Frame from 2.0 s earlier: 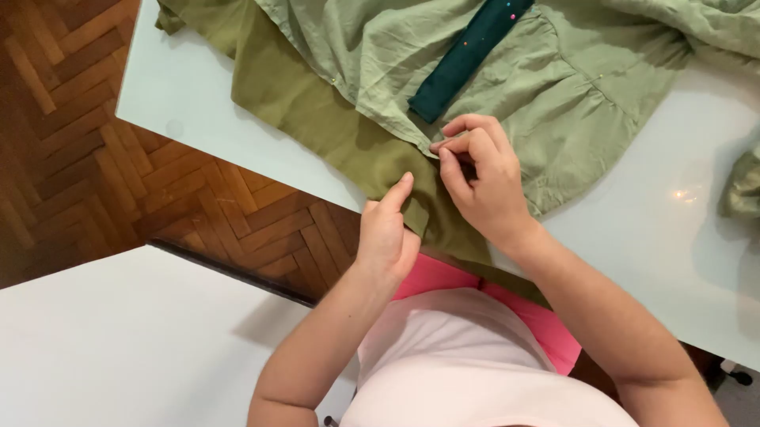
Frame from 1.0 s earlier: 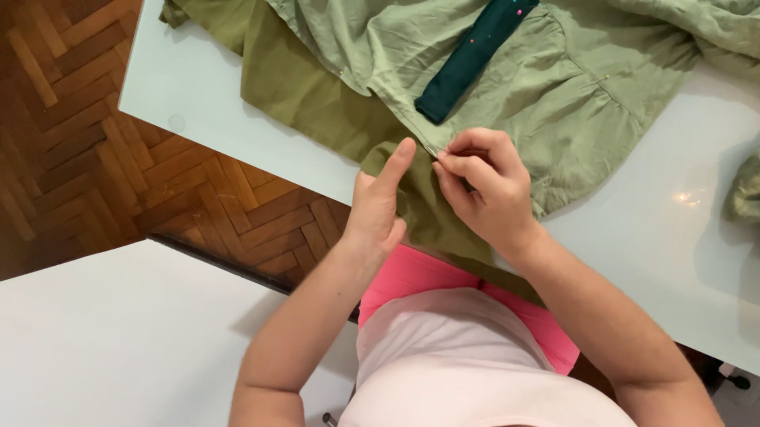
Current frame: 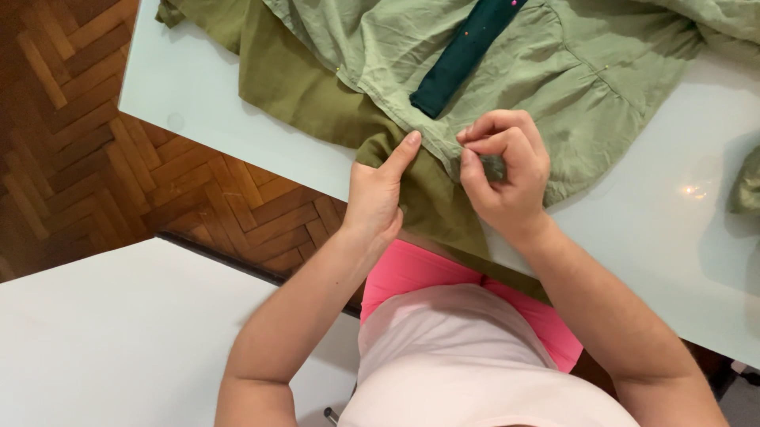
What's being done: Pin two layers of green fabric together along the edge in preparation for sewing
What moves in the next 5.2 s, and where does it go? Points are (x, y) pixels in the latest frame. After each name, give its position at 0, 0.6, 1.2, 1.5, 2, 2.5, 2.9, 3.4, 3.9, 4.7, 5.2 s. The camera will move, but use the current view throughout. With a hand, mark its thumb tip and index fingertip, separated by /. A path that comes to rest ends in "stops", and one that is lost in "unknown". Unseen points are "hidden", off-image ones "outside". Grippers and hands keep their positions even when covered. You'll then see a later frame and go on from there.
light green garment: (534, 74) (532, 75) (535, 75) (536, 75) (533, 74) (528, 72) (518, 66) (515, 43) (505, 52) (505, 52) (501, 42)
olive green fabric strip: (356, 125) (356, 126) (359, 129) (358, 130) (354, 129) (349, 128) (383, 142) (365, 123) (353, 125) (338, 129) (336, 121)
green-headed sewing pin: (461, 146) (449, 154) (433, 151) (430, 155) (425, 150) (421, 147) hidden hidden hidden hidden hidden
left hand: (420, 126)/(414, 127) (423, 138)/(417, 131) (428, 146)/(419, 136) (409, 146)/(408, 138) (404, 134)/(408, 129) (407, 132)/(408, 125) (327, 58)/(318, 96) outside (329, 101)/(311, 80) (349, 160)/(342, 136) (341, 144)/(354, 129)
right hand: (465, 143)/(470, 148) (452, 147)/(455, 152) (439, 153)/(440, 157) (438, 159)/(435, 154) (434, 159)/(429, 152) (428, 147)/(431, 141) (475, 173)/(481, 160) (433, 195)/(426, 177) (418, 184)/(429, 157) (439, 161)/(432, 154) (418, 122)/(421, 116)

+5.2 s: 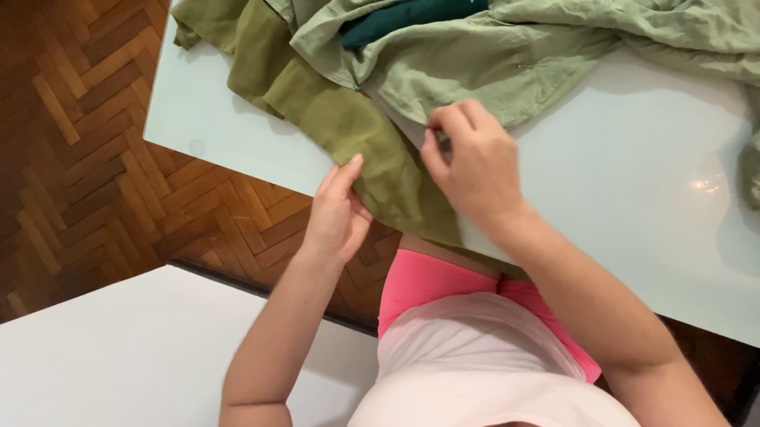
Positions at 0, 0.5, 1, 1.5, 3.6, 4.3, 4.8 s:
light green garment: (505, 53) (509, 50) (530, 60) (524, 62) outside outside outside
olive green fabric strip: (350, 136) (368, 133) (407, 148) (405, 141) (411, 103) (477, 95) (468, 78)
left hand: (357, 157)/(368, 144) (391, 133)/(417, 128) (391, 120)/(428, 113) (388, 89)/(404, 87) (474, 81)/(500, 87) outside outside
right hand: (430, 133)/(433, 126) (524, 121)/(525, 109) (575, 175)/(581, 177) (569, 184)/(569, 183) unknown

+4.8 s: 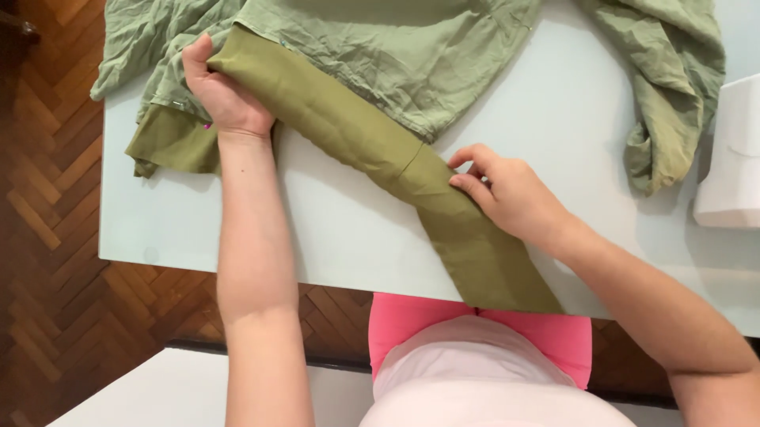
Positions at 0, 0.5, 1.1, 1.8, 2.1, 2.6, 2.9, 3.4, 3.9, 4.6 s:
olive green fabric strip: (374, 148) (368, 148) (368, 148) (366, 143) (368, 143) (367, 140) (369, 134) (368, 132) (375, 131) (383, 136)
left hand: (210, 38)/(242, 27) (271, 72)/(261, 68) (276, 75)/(274, 56) (281, 72)/(271, 65) (282, 63)/(277, 51) (252, 31)/(266, 31) (282, 69)/(253, 44) (369, 205)/(357, 181) (399, 146)/(403, 130) (438, 131)/(427, 147)
right hand: (458, 178)/(454, 167) (440, 155)/(445, 141) (432, 114)/(426, 103) (422, 126)/(423, 122) (412, 122)/(413, 129) (420, 133)/(417, 125) (430, 121)/(423, 113) (442, 113)/(434, 98) (447, 112)/(443, 99) (455, 121)/(454, 108)

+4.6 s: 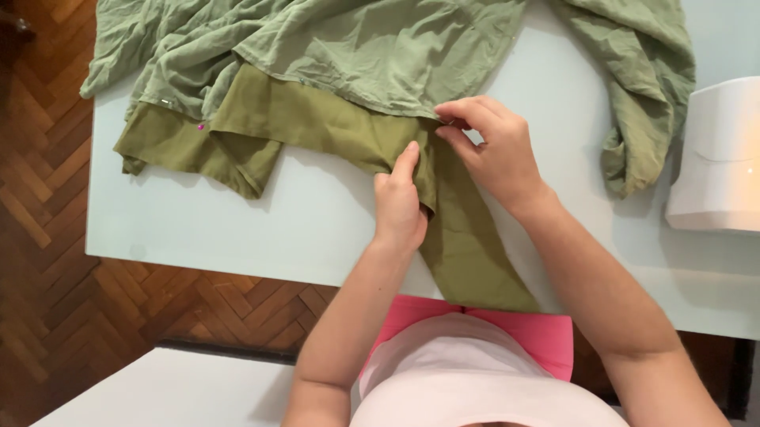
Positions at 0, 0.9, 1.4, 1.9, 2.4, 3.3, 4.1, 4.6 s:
pale-headed sewing pin: (515, 33) (515, 33) (515, 33) (515, 33) (515, 33) (517, 41) (453, 135) (450, 138)
left hand: (421, 132)/(413, 148) (404, 164)/(401, 168) (430, 142)/(429, 148) (450, 141)/(437, 138) (443, 129)/(437, 128) (435, 129)/(434, 128) (443, 135)/(434, 133) (445, 138)/(439, 139)
right hand: (438, 123)/(437, 110) (461, 119)/(457, 108) (462, 122)/(454, 122) (467, 120)/(464, 118) (455, 140)/(453, 133) (525, 40)/(520, 42) (470, 131)/(466, 140) (465, 136)/(464, 145)

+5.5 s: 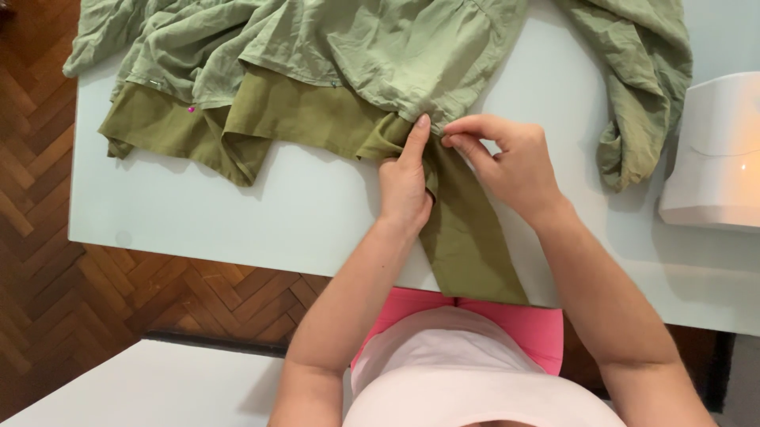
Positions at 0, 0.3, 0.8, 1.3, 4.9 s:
left hand: (430, 120)/(425, 118) (430, 119)/(420, 116) (436, 124)/(423, 117) (425, 121)/(420, 116) (411, 120)/(427, 114)

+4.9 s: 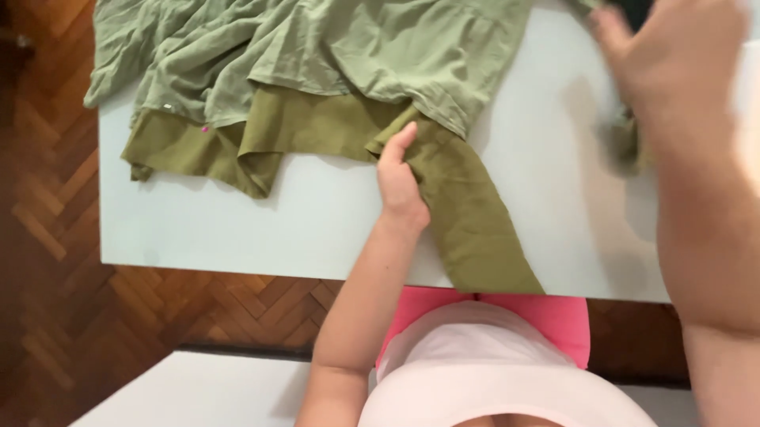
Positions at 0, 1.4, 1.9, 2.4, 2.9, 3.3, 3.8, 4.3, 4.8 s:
light green garment: (374, 50) (555, 96) (440, 103) (432, 104) (426, 100) (427, 100) (425, 103) stops
olive green fabric strip: (374, 133) (382, 138) (365, 185) (354, 185) (358, 180) (363, 185) (364, 191) (367, 196) (371, 201)
left hand: (414, 129)/(430, 122) (147, 19)/outside (234, 91)/(257, 60) (234, 92)/(267, 71) (343, 191)/(314, 171) (331, 167)/(330, 162) (345, 202)/(355, 186) (362, 193)/(361, 177) (365, 180)/(364, 170)

